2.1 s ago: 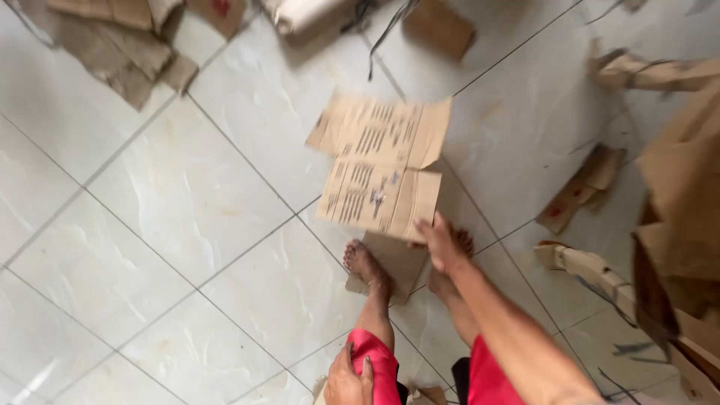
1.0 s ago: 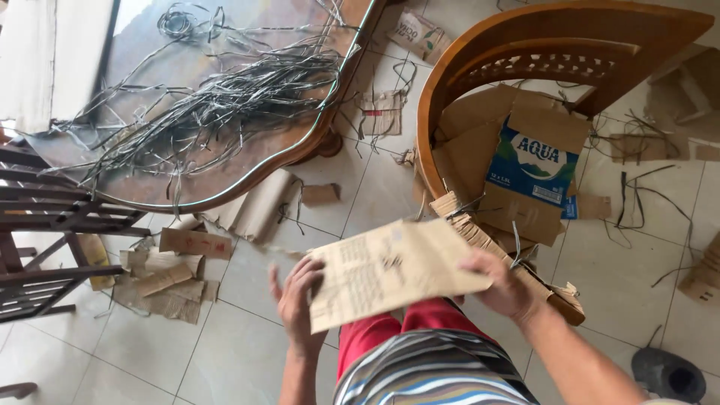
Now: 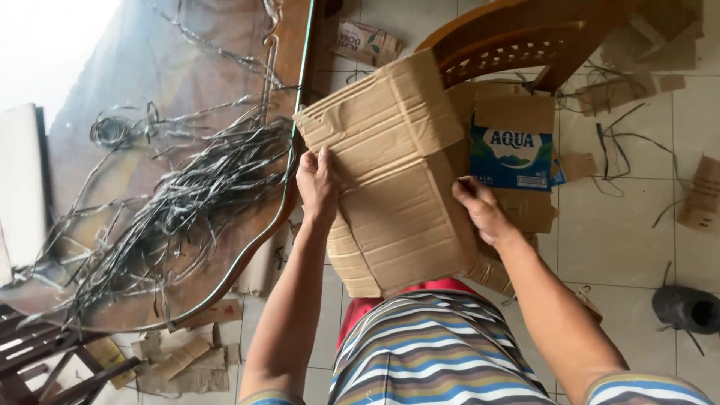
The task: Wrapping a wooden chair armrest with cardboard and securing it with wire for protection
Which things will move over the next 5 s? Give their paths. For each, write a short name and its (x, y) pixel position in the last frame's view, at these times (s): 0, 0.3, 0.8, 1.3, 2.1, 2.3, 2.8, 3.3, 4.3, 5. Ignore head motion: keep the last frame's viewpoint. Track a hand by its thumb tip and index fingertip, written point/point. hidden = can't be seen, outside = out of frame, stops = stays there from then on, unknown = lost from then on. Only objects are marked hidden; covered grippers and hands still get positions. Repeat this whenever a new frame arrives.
brown flattened cardboard sheet: (388, 180) (395, 179) (417, 181) (421, 182) (411, 195) (432, 188) (486, 123) (426, 190) (409, 162) (411, 159)
left hand: (322, 149)/(326, 159) (383, 180)/(344, 160) (378, 167)/(370, 155) (411, 185)/(371, 170) (395, 168)/(377, 162) (431, 161)/(420, 146) (436, 214)/(440, 202) (363, 188)/(371, 182) (404, 171)/(375, 145) (403, 176)/(411, 150)
right hand: (449, 183)/(447, 183) (442, 178)/(453, 183) (466, 176)/(479, 180) (456, 190)/(478, 179) (435, 216)/(443, 231) (454, 201)/(452, 219) (475, 162)/(460, 167) (401, 116)/(387, 110) (401, 205)/(415, 182) (404, 195)/(401, 171)

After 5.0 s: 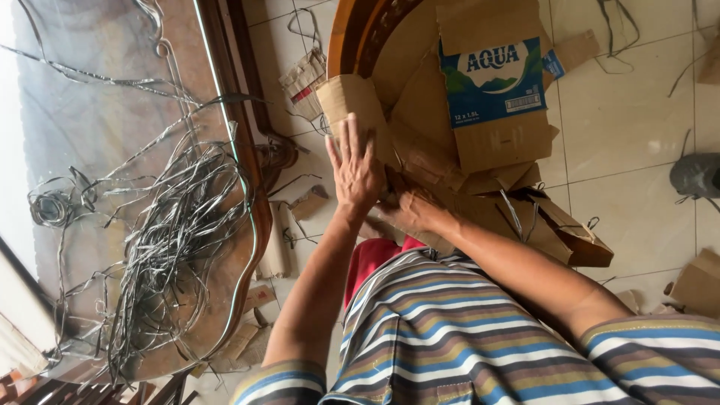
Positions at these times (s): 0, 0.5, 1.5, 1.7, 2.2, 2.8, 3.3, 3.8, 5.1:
brown flattened cardboard sheet: (374, 146) (383, 148) (382, 161) (380, 158) (377, 156) (377, 159) (377, 155) (372, 167) (379, 163)
left hand: (372, 162)/(372, 129) (420, 218)/(413, 189) (420, 210)/(409, 192) (419, 211)/(409, 193) (417, 218)/(406, 200) (421, 210)/(409, 194) (420, 215)/(406, 198) (419, 216)/(407, 197) (412, 217)/(408, 193)
right hand: (373, 200)/(364, 170) (395, 220)/(407, 193) (407, 163)/(408, 181) (407, 150)/(412, 150) (374, 112)/(371, 123) (375, 101)/(363, 121) (374, 94)/(361, 113) (371, 126)/(366, 131) (412, 168)/(414, 184)

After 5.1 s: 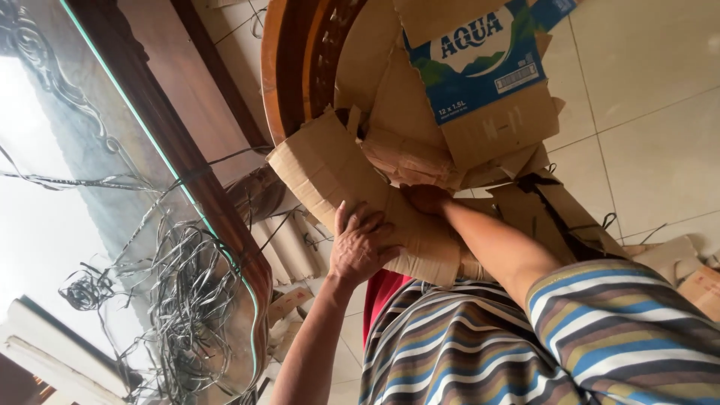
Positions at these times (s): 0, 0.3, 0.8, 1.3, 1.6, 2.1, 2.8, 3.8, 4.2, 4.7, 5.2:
brown flattened cardboard sheet: (360, 194) (359, 195) (361, 196) (363, 195) (361, 196) (358, 198) (364, 200) (365, 194) (365, 198) (368, 193) (365, 179)
left hand: (401, 253)/(393, 225) (402, 252)/(393, 226) (402, 251)/(394, 224) (405, 251)/(395, 224) (405, 252)/(395, 224) (403, 254)/(393, 225) (417, 253)/(405, 226) (418, 255)/(401, 226) (408, 247)/(398, 227) (400, 251)/(399, 231) (379, 260)/(394, 225)
right hand: (398, 188)/(406, 197) (401, 184)/(412, 197) (424, 179)/(435, 195) (397, 180)/(402, 190) (392, 187)/(392, 188) (362, 152)/(364, 166) (356, 148)/(359, 172) (400, 181)/(400, 188) (407, 190)/(410, 194) (425, 187)/(424, 184) (421, 165)/(418, 167)

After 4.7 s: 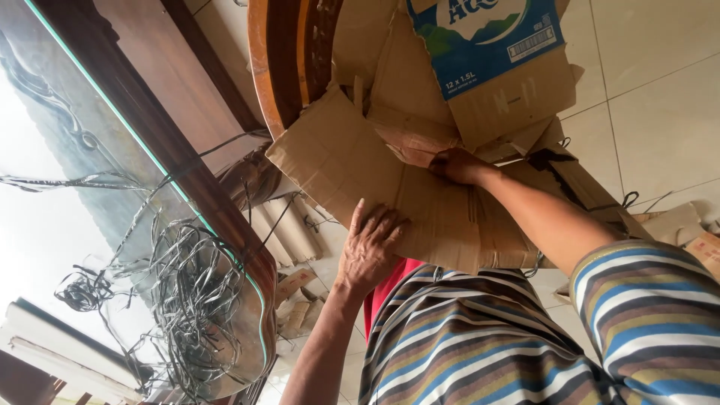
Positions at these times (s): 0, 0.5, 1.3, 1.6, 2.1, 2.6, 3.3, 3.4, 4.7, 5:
brown flattened cardboard sheet: (371, 182) (369, 168) (412, 245) (415, 245) (370, 195) (354, 163) (361, 190) (362, 196) (371, 175) (372, 177)
left hand: (409, 244)/(407, 224) (388, 256)/(403, 219) (371, 216)/(346, 138) (346, 226)/(338, 193) (279, 205)/(289, 198) (302, 249)/(244, 238) (359, 229)/(346, 219) (364, 239)/(353, 228) (356, 188)/(335, 191) (357, 189)/(335, 191)
right hand: (431, 171)/(429, 168) (427, 150)/(423, 152) (435, 227)/(429, 203) (467, 144)/(467, 176) (471, 150)/(485, 122) (428, 121)/(428, 105) (352, 219)/(370, 192) (355, 233)/(371, 200) (384, 238)/(371, 201) (384, 241)/(372, 202)

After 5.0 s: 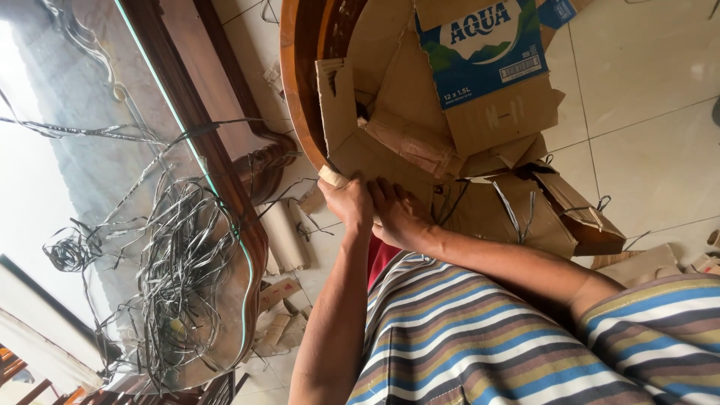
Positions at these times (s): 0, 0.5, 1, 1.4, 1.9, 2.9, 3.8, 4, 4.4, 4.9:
brown flattened cardboard sheet: (371, 161) (374, 163) (371, 163) (374, 161) (378, 167) (343, 159) (288, 150) (323, 140) (370, 169) (357, 176)
left hand: (357, 171)/(336, 172) (360, 174)/(339, 174) (350, 170)/(326, 171) (350, 169)/(330, 171) (350, 171)/(332, 171) (276, 242)/(246, 219) (253, 188)/(273, 222) (293, 198)/(311, 217) (355, 215)/(357, 217) (383, 226)/(381, 221)
right hand: (376, 222)/(369, 183) (381, 222)/(373, 188) (383, 218)/(373, 191) (371, 223)/(374, 186) (404, 163)/(410, 166) (437, 69)/(434, 63) (406, 91)/(403, 69) (418, 152)/(421, 146) (446, 166)/(443, 155) (350, 187)/(358, 157)

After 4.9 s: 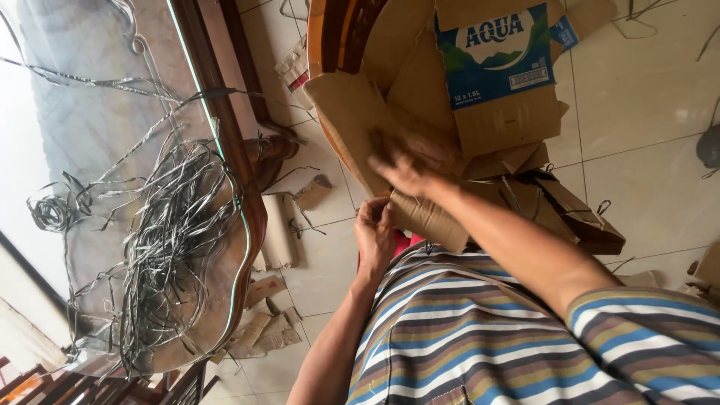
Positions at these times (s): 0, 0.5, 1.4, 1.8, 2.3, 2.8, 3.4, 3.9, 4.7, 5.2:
left hand: (391, 205)/(389, 201) (367, 182)/(370, 190) (363, 160)/(355, 182) (401, 190)/(397, 178) (391, 217)/(405, 186) (394, 202)/(407, 187) (398, 190)/(408, 178) (397, 195)/(408, 182) (393, 206)/(403, 196) (395, 206)/(405, 195)
right hand: (364, 160)/(373, 135) (366, 184)/(375, 152) (372, 203)/(382, 159) (377, 207)/(384, 185) (398, 224)/(410, 192) (415, 175)/(416, 166) (407, 154)/(407, 170) (411, 128)/(408, 149) (365, 89)/(371, 132) (364, 95)/(371, 137)

